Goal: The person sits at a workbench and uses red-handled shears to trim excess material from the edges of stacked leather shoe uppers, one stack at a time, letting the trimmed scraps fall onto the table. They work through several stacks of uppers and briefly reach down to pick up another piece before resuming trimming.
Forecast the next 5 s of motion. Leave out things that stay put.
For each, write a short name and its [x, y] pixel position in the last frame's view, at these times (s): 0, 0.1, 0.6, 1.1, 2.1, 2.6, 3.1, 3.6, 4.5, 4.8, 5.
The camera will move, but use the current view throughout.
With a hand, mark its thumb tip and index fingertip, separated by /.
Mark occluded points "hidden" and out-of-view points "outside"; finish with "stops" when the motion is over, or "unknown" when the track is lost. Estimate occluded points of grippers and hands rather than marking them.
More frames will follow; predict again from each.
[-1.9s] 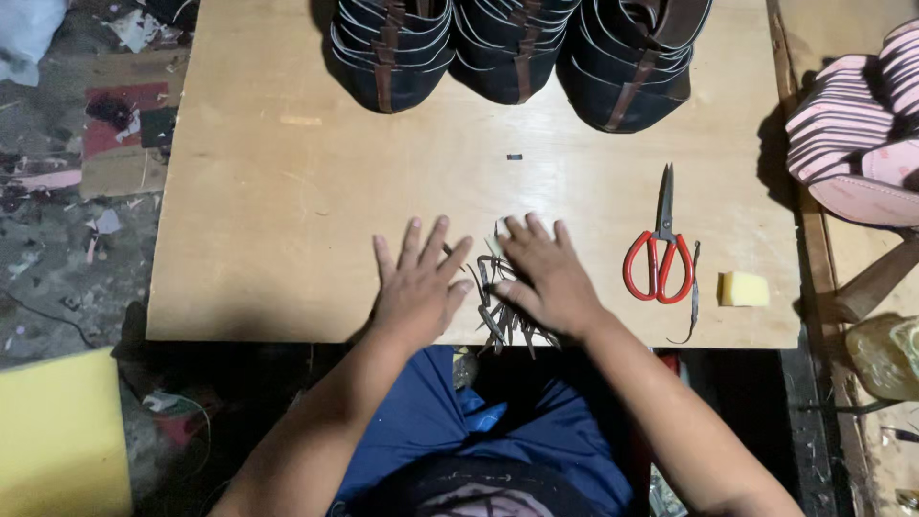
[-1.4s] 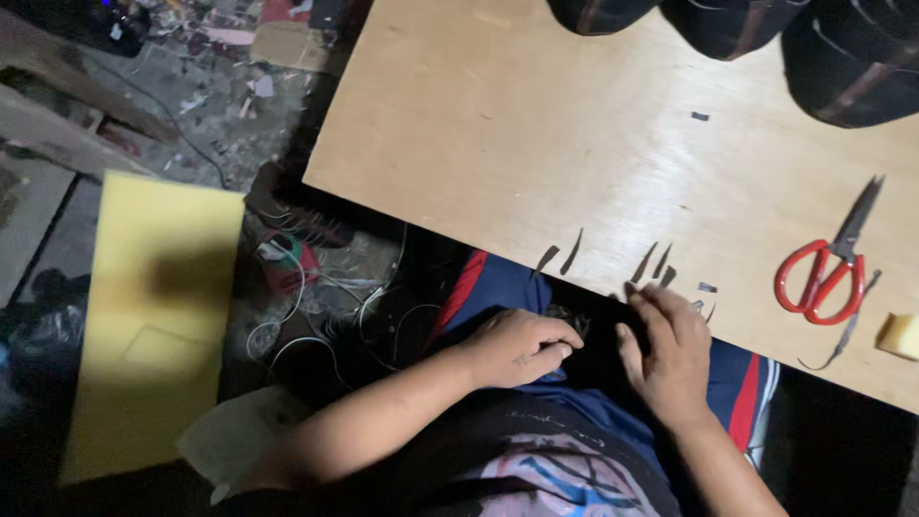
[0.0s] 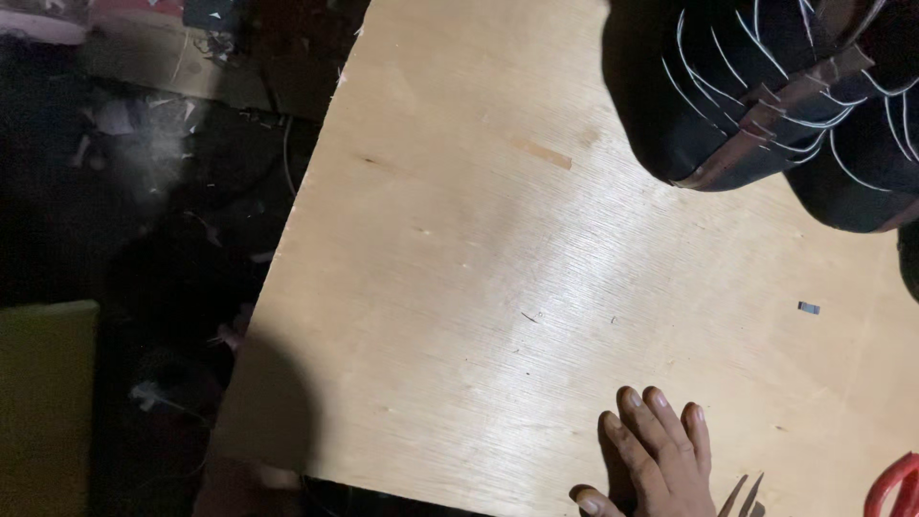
red-handled shears: [897, 488] [897, 488] [897, 488] [897, 488] [897, 488] [897, 488] [897, 488] [891, 420] outside outside outside
stack of black and brown shoe uppers: hidden hidden hidden outside [616, 347] [603, 374] [635, 367] stops
black shoe upper with brown strip: hidden hidden hidden hidden [702, 344] [696, 342] outside outside outside outside outside
left hand: [279, 280]/[229, 251] [282, 278]/[234, 245] [273, 294]/[222, 253] [183, 411]/[95, 366] [577, 499]/[628, 457] [570, 488]/[607, 443] outside outside outside outside outside
right hand: [579, 489]/[616, 418] [578, 480]/[615, 416] [599, 432]/[621, 412] [586, 447]/[612, 386] [685, 401]/[674, 348] [757, 356]/[747, 342] outside [824, 436]/[854, 450] outside outside outside

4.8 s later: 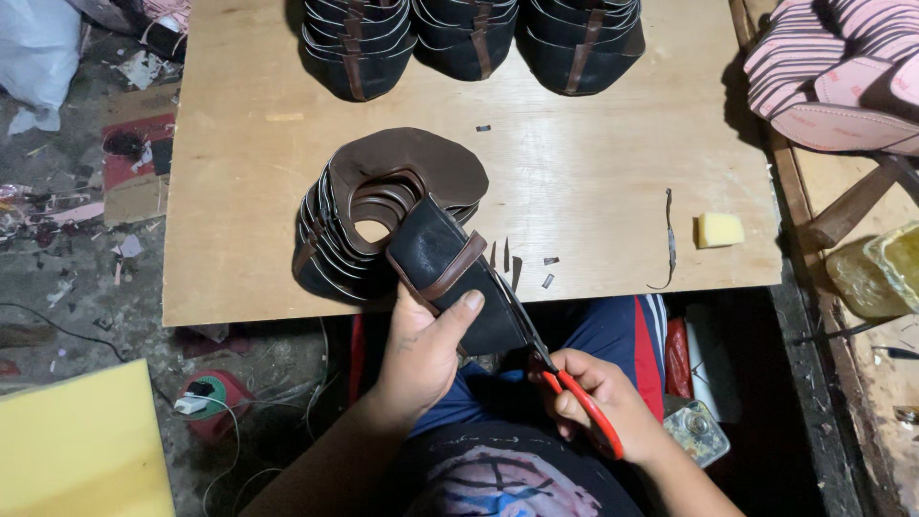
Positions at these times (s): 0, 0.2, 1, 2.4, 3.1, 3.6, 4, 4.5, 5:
red-handled shears: [549, 366] [547, 368] [549, 369] [601, 337] [559, 368] stops
black shoe upper with brown strip: [454, 276] [449, 276] [465, 282] [490, 270] [475, 273] [478, 278] [480, 284] stops
left hand: [475, 298]/[455, 244] [474, 292]/[446, 243] [489, 307]/[465, 243] [521, 304]/[519, 266] [493, 295]/[483, 249] [495, 295]/[482, 245] [493, 295]/[480, 240] [498, 305]/[492, 254] [502, 310]/[495, 254]
right hand: [556, 399]/[539, 380] [550, 399]/[534, 380] [555, 398]/[530, 383] [556, 372]/[570, 324] [555, 395]/[546, 375] [545, 391]/[540, 362] [547, 395]/[535, 374] stops

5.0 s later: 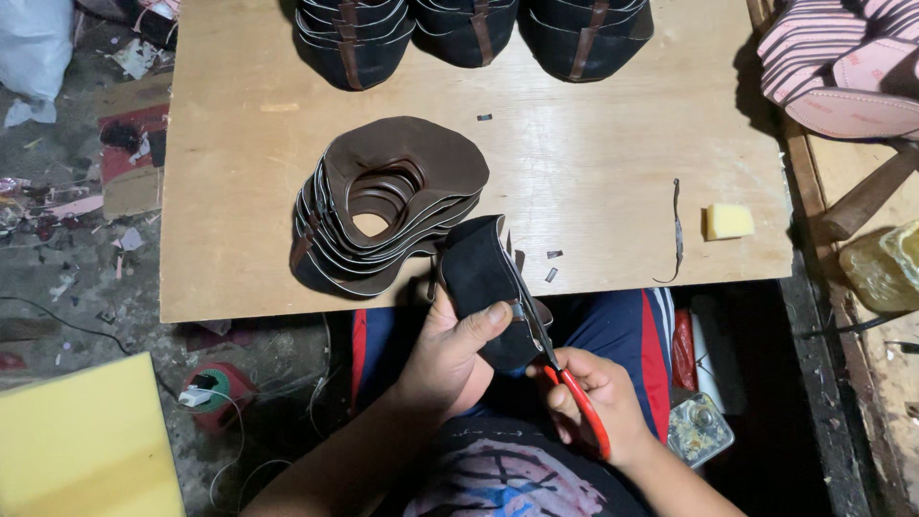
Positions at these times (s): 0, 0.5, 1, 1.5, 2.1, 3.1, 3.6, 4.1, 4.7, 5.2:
red-handled shears: [553, 365] [561, 348] [567, 362] [631, 318] [566, 234] [595, 344] [556, 363] [554, 373] stops
black shoe upper with brown strip: [485, 290] [487, 285] [491, 282] [532, 282] [605, 134] stops
black shoe upper with brown strip: hidden hidden hidden hidden [405, 169] [516, 287] [457, 268] stops
left hand: [501, 312]/[494, 254] [514, 317]/[507, 261] [520, 306]/[513, 258] [551, 357]/[570, 307] [383, 230]/[382, 227] [475, 300]/[498, 281] [485, 304]/[488, 264] [483, 301]/[477, 253] [483, 305]/[482, 258] [491, 314]/[498, 276]
right hand: [552, 394]/[533, 375] [551, 376]/[544, 360] [554, 394]/[555, 365] [578, 380]/[601, 336] [567, 271]/[583, 234] [566, 362]/[588, 321] [552, 402]/[544, 369] [558, 405]/[535, 383] [561, 409]/[535, 391] [568, 404]/[533, 393]

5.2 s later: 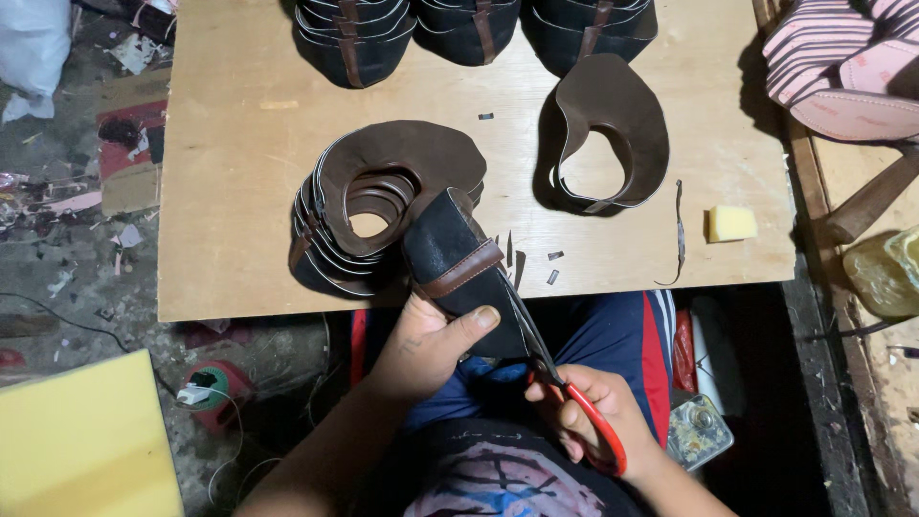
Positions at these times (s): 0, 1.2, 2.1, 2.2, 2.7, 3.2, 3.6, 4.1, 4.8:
red-handled shears: [554, 378] [543, 362] [543, 370] [540, 363] [537, 365] [536, 366] [541, 370] [544, 364] [548, 361]
black shoe upper with brown strip: [461, 273] [454, 268] [464, 282] [467, 289] [468, 292] [472, 293] [477, 295] [485, 293] [480, 280]
left hand: [491, 315]/[499, 277] [473, 290]/[468, 244] [483, 298]/[469, 251] [490, 307]/[474, 260] [488, 307]/[467, 262] [492, 308]/[471, 263] [495, 312]/[478, 264] [508, 320]/[495, 273] [503, 310]/[494, 257]
right hand: [569, 407]/[533, 395] [530, 398]/[551, 362] [542, 398]/[530, 389] [540, 392]/[527, 387] [533, 390]/[516, 381] [534, 388]/[513, 376] [543, 391]/[515, 381] [536, 382]/[522, 369] [543, 392]/[538, 371]

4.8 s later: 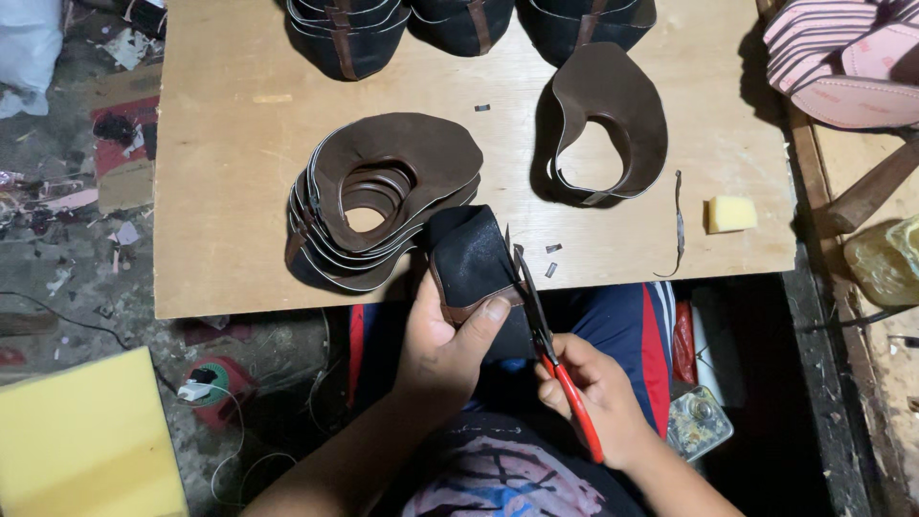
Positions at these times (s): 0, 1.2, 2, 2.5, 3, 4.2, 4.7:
red-handled shears: [547, 355] [596, 152] [624, 284] [562, 339] [548, 366] [548, 375] [550, 373]
black shoe upper with brown strip: [475, 276] [579, 112] stops
black shoe upper with brown strip: hidden [391, 164] [509, 281] [455, 280] [445, 280] [447, 274] [449, 273]
left hand: [500, 305]/[491, 251] [368, 237]/[364, 218] [429, 278]/[393, 249] [482, 325]/[472, 251] [472, 310]/[458, 243] [479, 330]/[485, 274] [478, 328]/[483, 277]
right hand: [542, 386]/[537, 365] [595, 204]/[613, 166] [560, 319]/[589, 280] [556, 375]/[542, 343] [550, 399]/[532, 382] [574, 405]/[529, 400] [572, 396]/[533, 397]

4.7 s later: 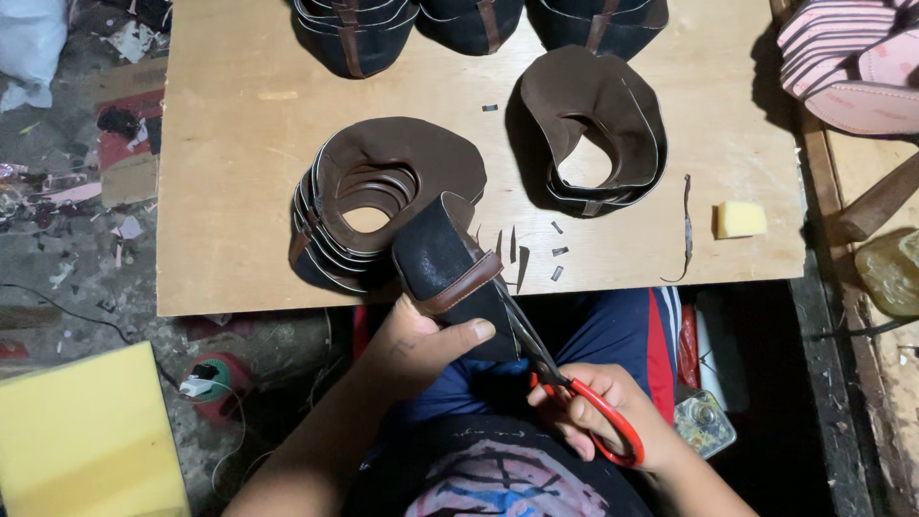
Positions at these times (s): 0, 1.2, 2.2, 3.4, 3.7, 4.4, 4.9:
red-handled shears: [554, 379] [587, 343] [555, 369] [568, 352] [567, 371] [790, 298] [585, 154]
black shoe upper with brown strip: [454, 276] [500, 257] [472, 280] [491, 288] [478, 274] [642, 261] [588, 109]
left hand: [483, 333]/[489, 281] [538, 324]/[548, 303] [502, 315]/[482, 249] [523, 328]/[504, 265] [513, 312]/[491, 241] [536, 357]/[525, 301] [388, 250]/[389, 246]
right hand: [577, 403]/[537, 403] [551, 344]/[578, 311] [560, 405]/[534, 383] [565, 371]/[545, 367] [552, 410]/[547, 359] [682, 348]/[719, 315] [597, 189]/[615, 157]

